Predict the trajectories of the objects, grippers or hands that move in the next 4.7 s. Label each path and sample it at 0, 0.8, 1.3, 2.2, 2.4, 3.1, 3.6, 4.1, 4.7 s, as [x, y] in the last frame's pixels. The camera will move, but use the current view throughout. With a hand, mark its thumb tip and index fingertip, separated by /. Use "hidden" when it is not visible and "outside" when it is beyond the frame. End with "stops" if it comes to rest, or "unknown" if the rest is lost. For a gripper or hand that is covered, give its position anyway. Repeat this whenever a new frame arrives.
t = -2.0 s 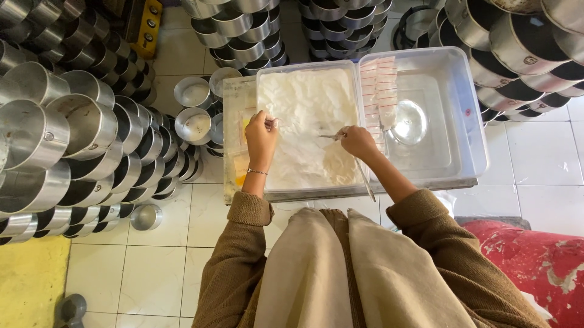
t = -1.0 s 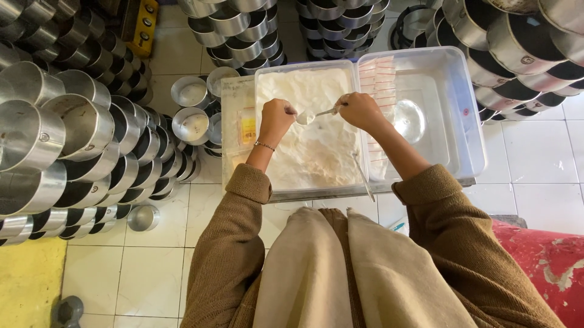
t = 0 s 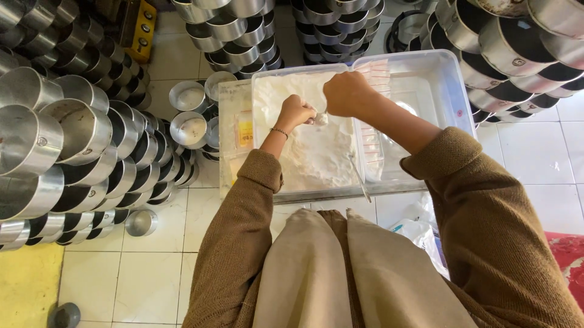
small metal spoon: [325, 113] [324, 109] [330, 113] [317, 93] [318, 91] [315, 87] [328, 107] [334, 120] [329, 120]
small clear zip bag: [315, 118] [314, 112] [306, 108] [310, 105] [309, 104] [307, 105] [296, 108] [289, 112] [285, 114]
left hand: [313, 113]/[312, 114] [311, 108]/[311, 110] [303, 105]/[301, 105] [305, 102]/[302, 102] [304, 101]/[302, 101] [303, 105]/[300, 104] [291, 102]/[288, 103] [289, 108]/[288, 108] [287, 110]/[286, 110]
right hand: [336, 104]/[340, 101] [336, 101]/[336, 101] [337, 108]/[332, 110] [319, 106]/[322, 102] [319, 104]/[322, 100] [318, 102]/[321, 97] [339, 106]/[331, 105] [346, 124]/[341, 122] [344, 125]/[336, 124]

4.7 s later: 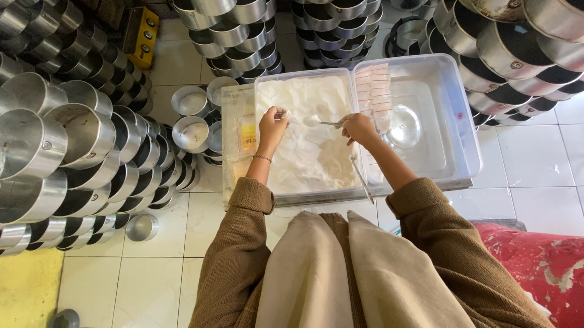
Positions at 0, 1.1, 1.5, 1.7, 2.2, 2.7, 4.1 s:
small metal spoon: [329, 123] [326, 115] [326, 112] [326, 111] [317, 115] [313, 113] [341, 150]
small clear zip bag: [287, 117] [298, 118] [300, 118] [304, 119] [309, 122] [310, 121] [299, 116]
left hand: [288, 114]/[287, 113] [297, 115]/[295, 115] [298, 116]/[296, 117] [300, 116]/[300, 118] [306, 119]/[305, 119] [304, 116]/[303, 117] [294, 110]/[293, 111]
right hand: [345, 128]/[336, 127] [344, 108]/[336, 114] [345, 105]/[337, 111] [341, 103]/[337, 111] [325, 107]/[331, 103] [326, 108]/[328, 107] [356, 154]/[360, 149]

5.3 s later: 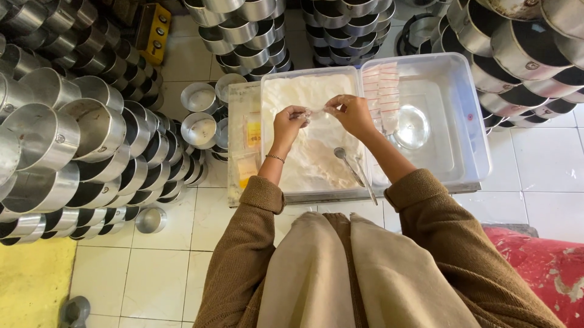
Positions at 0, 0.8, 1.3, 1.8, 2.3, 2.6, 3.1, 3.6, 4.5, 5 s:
small clear zip bag: [315, 114] [311, 107] [317, 106] [314, 108] [312, 108] [314, 108] [341, 108] [396, 135] [389, 128] [388, 131]
left hand: [306, 115]/[308, 110] [302, 103]/[302, 96] [305, 105]/[304, 96] [307, 105]/[310, 102] [305, 102]/[307, 100] [307, 103]/[308, 100] [305, 106]/[305, 103] [238, 130]/[236, 130] [257, 137]/[242, 124] [255, 132]/[242, 118]
right hand: [326, 109]/[329, 106] [317, 108]/[321, 103] [323, 94]/[325, 91] [318, 98]/[321, 97] [316, 97]/[320, 96] [320, 97]/[323, 98] [344, 109]/[347, 108] [395, 132]/[398, 127] [387, 118]/[386, 112] [383, 130]/[381, 127]

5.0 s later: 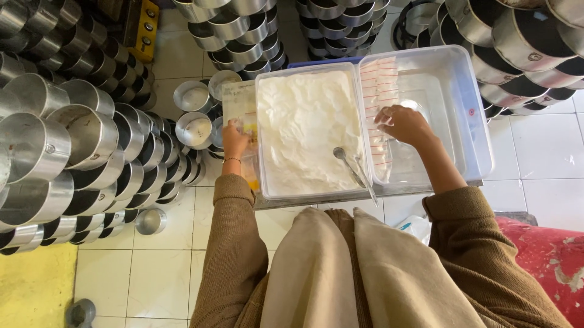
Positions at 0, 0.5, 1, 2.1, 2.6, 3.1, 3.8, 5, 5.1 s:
small clear zip bag: hidden hidden hidden [233, 93] [287, 119] [310, 126] [309, 129] stops
left hand: [250, 133]/[236, 119] [236, 126]/[234, 121] [250, 117]/[244, 106] [244, 103]/[231, 87] [290, 118]/[282, 108] [308, 127]/[305, 124] stops
right hand: [380, 126]/[378, 123] [376, 129]/[376, 128] [377, 129]/[376, 127] [376, 123]/[374, 124] [307, 121]/[307, 113] [315, 123]/[323, 114] [317, 131]/[321, 117] stops

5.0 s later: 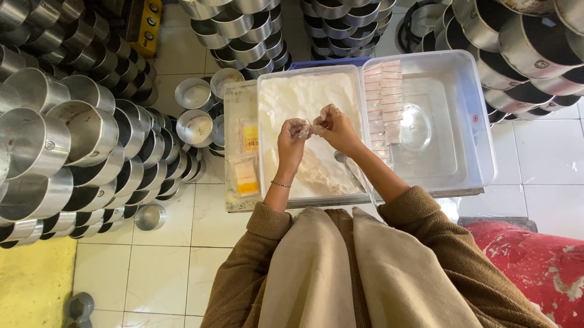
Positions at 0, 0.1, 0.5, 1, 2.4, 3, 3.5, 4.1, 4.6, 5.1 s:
small metal spoon: [349, 169] [349, 169] [349, 169] [349, 169] [349, 169] [349, 169] [348, 162] [350, 154] [336, 135] [334, 132]
small clear zip bag: [306, 130] [306, 130] [305, 130] [305, 129] [312, 131] [310, 122] [295, 119] [289, 118] [283, 120] [281, 121]
left hand: [307, 127]/[304, 122] [308, 127]/[305, 123] [304, 126]/[303, 124] [307, 128]/[300, 125] [315, 131]/[313, 134] [314, 127]/[311, 120] [298, 118]/[297, 115] [293, 115]/[292, 114] [288, 117]/[286, 114] [287, 118]/[284, 119]
right hand: [312, 127]/[323, 119] [313, 127]/[321, 119] [311, 131]/[312, 125] [313, 129]/[317, 125] [319, 123]/[328, 118] [319, 117]/[326, 113] [347, 161]/[357, 161] [359, 169]/[365, 166] [348, 133]/[347, 132] [342, 130]/[343, 132]

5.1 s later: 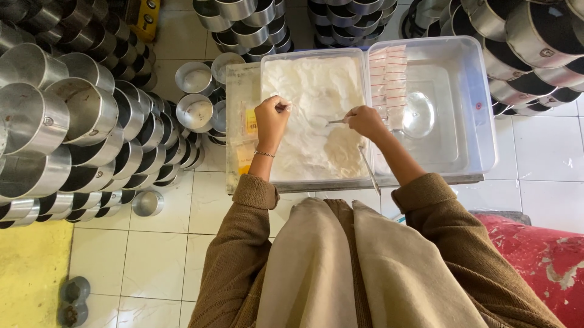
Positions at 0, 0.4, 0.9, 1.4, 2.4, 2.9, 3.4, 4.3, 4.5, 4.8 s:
small metal spoon: [338, 121] [335, 106] [329, 102] [323, 95] [314, 90] [340, 63] [318, 89] [315, 87] [324, 80] [337, 99]
small clear zip bag: [285, 107] [295, 104] [301, 104] [307, 102] [311, 100] [304, 96] [309, 97] [309, 96] [301, 92] [292, 93]
left hand: [291, 105]/[288, 105] [299, 104]/[297, 105] [303, 102]/[303, 103] [308, 100]/[307, 98] [308, 96]/[305, 94] [299, 93]/[296, 92] [302, 92]/[300, 93] [303, 93]/[302, 90] [293, 89]/[292, 85] [290, 88]/[288, 87]
right hand: [346, 119]/[346, 122] [350, 102]/[348, 105] [343, 95]/[342, 97] [334, 80]/[340, 80] [324, 83]/[324, 71] [354, 62]/[342, 61] [319, 105]/[322, 98] [320, 101]/[321, 96] [331, 93]/[321, 89] [346, 104]/[344, 93]

